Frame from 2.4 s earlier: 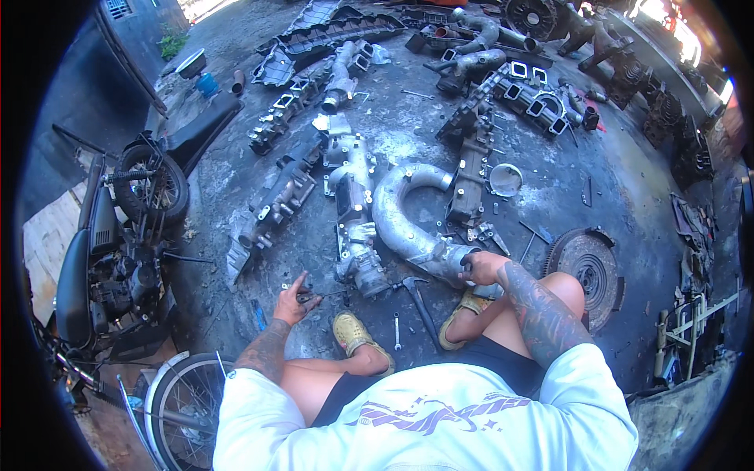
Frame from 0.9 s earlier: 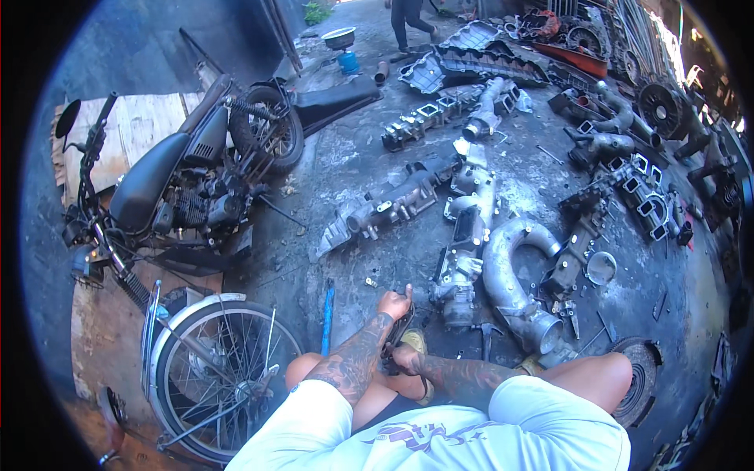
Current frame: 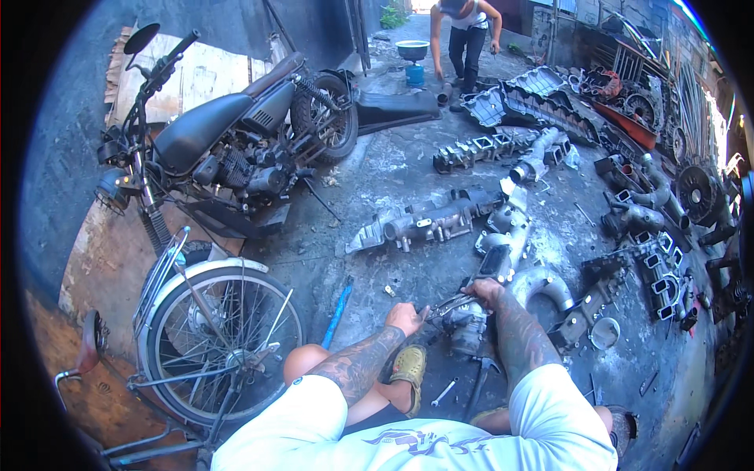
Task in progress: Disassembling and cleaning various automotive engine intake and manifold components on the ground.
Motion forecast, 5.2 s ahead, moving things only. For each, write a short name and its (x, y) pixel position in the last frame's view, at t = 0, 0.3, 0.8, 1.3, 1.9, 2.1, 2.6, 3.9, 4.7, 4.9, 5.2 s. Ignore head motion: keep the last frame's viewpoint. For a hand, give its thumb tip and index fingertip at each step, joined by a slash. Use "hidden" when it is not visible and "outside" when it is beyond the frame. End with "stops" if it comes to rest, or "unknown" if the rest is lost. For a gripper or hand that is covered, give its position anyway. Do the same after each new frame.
metal locking pliers: (448, 306) (457, 307) (437, 300) (399, 290) (401, 288) (399, 286) (384, 323) (406, 343) (436, 316) (442, 304) (442, 303)
left hand: (427, 308)/(412, 311) (434, 321)/(423, 305) (422, 316)/(412, 316) (403, 307)/(399, 293) (401, 308)/(405, 298) (391, 306)/(392, 302) (389, 314)/(385, 315) (427, 310)/(421, 310) (423, 294)/(411, 299) (435, 299)/(411, 291) (439, 317)/(412, 313)
right hand: (460, 287)/(469, 297) (466, 291)/(473, 295) (546, 373)/(551, 360) (546, 383)/(554, 372) (521, 382)/(529, 367) (527, 378)/(533, 361) (530, 382)/(536, 369) (364, 354)/(366, 350) (462, 314)/(469, 314) (451, 289)/(460, 288) (460, 290)/(468, 284)

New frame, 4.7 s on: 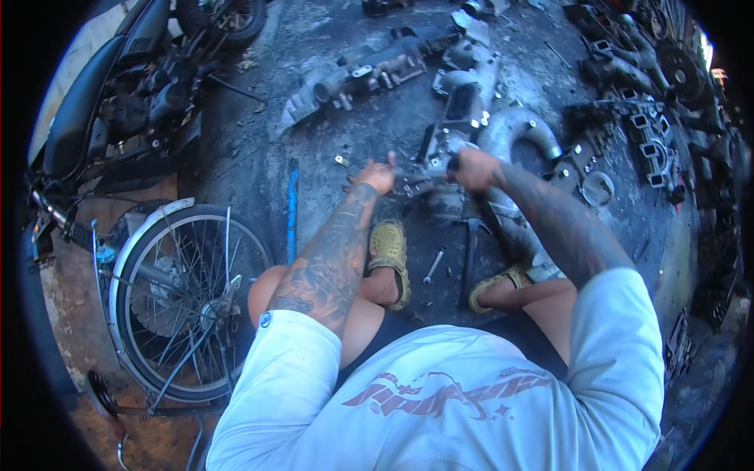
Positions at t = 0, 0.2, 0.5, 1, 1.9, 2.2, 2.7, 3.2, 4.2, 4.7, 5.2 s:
metal locking pliers: (415, 180) (419, 165) (420, 165) (369, 161) (355, 213) (359, 217) (365, 217) (360, 219) (350, 210) (386, 229) (427, 183)
left hand: (394, 156)/(380, 163) (410, 162)/(378, 154) (419, 183)/(385, 183) (396, 158)/(372, 167) (350, 190)/(348, 190) (371, 198)/(368, 200) (350, 204)/(368, 173) (374, 193)/(383, 183) (348, 186)/(351, 187) (407, 192)/(410, 182) (397, 159)/(393, 159)
right hand: (447, 175)/(455, 174) (427, 145)/(438, 143) (439, 146)/(447, 137) (560, 260)/(563, 245) (547, 251)/(551, 232) (537, 239)/(541, 220) (517, 241)/(521, 216) (521, 244)/(525, 223) (433, 265)/(435, 240) (376, 244)/(372, 255) (447, 192)/(459, 195)

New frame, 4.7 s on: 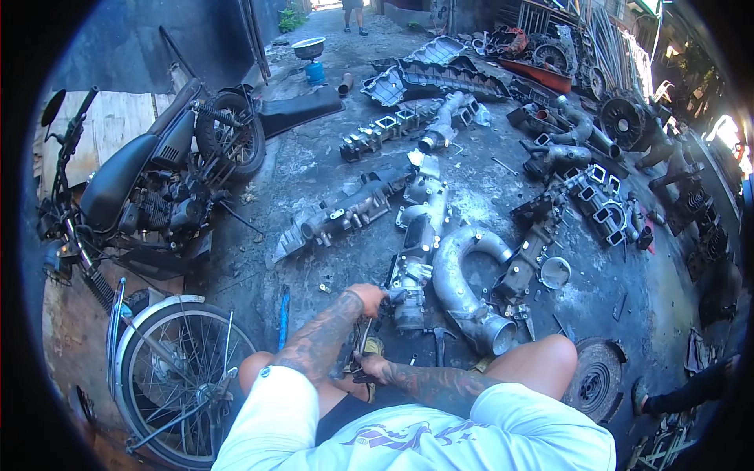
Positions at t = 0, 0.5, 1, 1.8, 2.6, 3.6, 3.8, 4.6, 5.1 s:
metal locking pliers: (359, 341) (389, 301) (393, 296) (336, 282) (342, 280) (360, 332) (363, 337) (398, 294) (408, 285)
left hand: (373, 310)/(376, 302) (363, 283)/(361, 284) (376, 306)/(360, 302) (348, 283)/(343, 302) (346, 302)/(348, 288) (371, 293)/(366, 316) (371, 281)/(363, 295) (397, 288)/(382, 279) (399, 303)/(381, 276)
right hand: (352, 355)/(350, 365) (405, 305)/(417, 307) (413, 292)/(419, 284) (478, 332)/(482, 320) (487, 331)/(493, 322) (397, 354)/(405, 343) (359, 354)/(362, 362) (418, 295)/(433, 292) (417, 285)/(434, 273)

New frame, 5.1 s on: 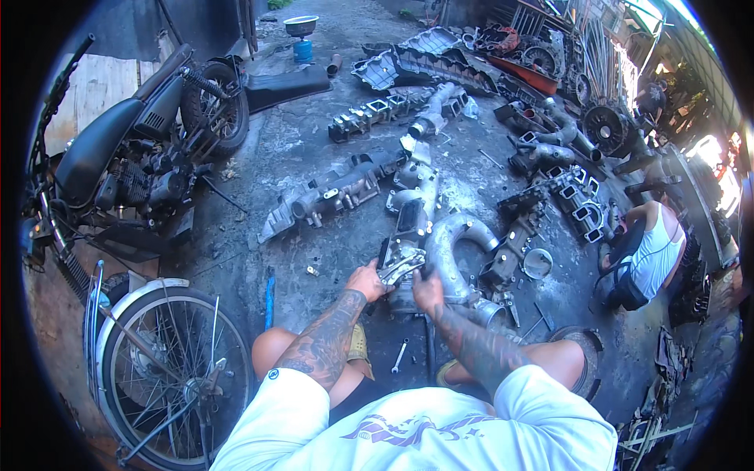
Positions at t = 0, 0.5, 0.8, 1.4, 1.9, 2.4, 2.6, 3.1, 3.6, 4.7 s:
metal locking pliers: (401, 270) (370, 262) (356, 271) (362, 263) (347, 268) (347, 272) (343, 274) (359, 314) hidden (395, 284)
left hand: (393, 287)/(372, 259) (383, 282)/(357, 251) (389, 279)/(363, 263) (403, 269)/(389, 272) (387, 278)/(380, 272) (396, 294)/(383, 270) (377, 310)/(382, 280) (379, 289)/(381, 282) (371, 274)/(376, 267) (384, 295)/(370, 275)
right hand: (411, 269)/(426, 257) (369, 239)/(371, 254) (395, 245)/(376, 261) (373, 343)/(368, 333) (357, 339)/(353, 332) (346, 345)/(341, 340) (349, 355)/(344, 350) (338, 316)/(331, 317) (322, 322)/(320, 322) (415, 277)/(421, 268)

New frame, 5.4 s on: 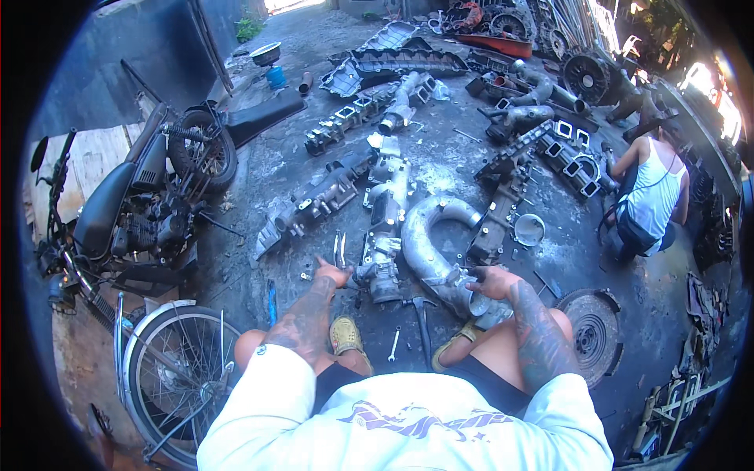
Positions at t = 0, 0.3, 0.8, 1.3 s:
metal locking pliers: (339, 257) (331, 257) (326, 284) (322, 310)
left hand: (349, 265)/(337, 265) (330, 282)/(345, 264) (331, 284)/(330, 286) (330, 305)/(325, 284)

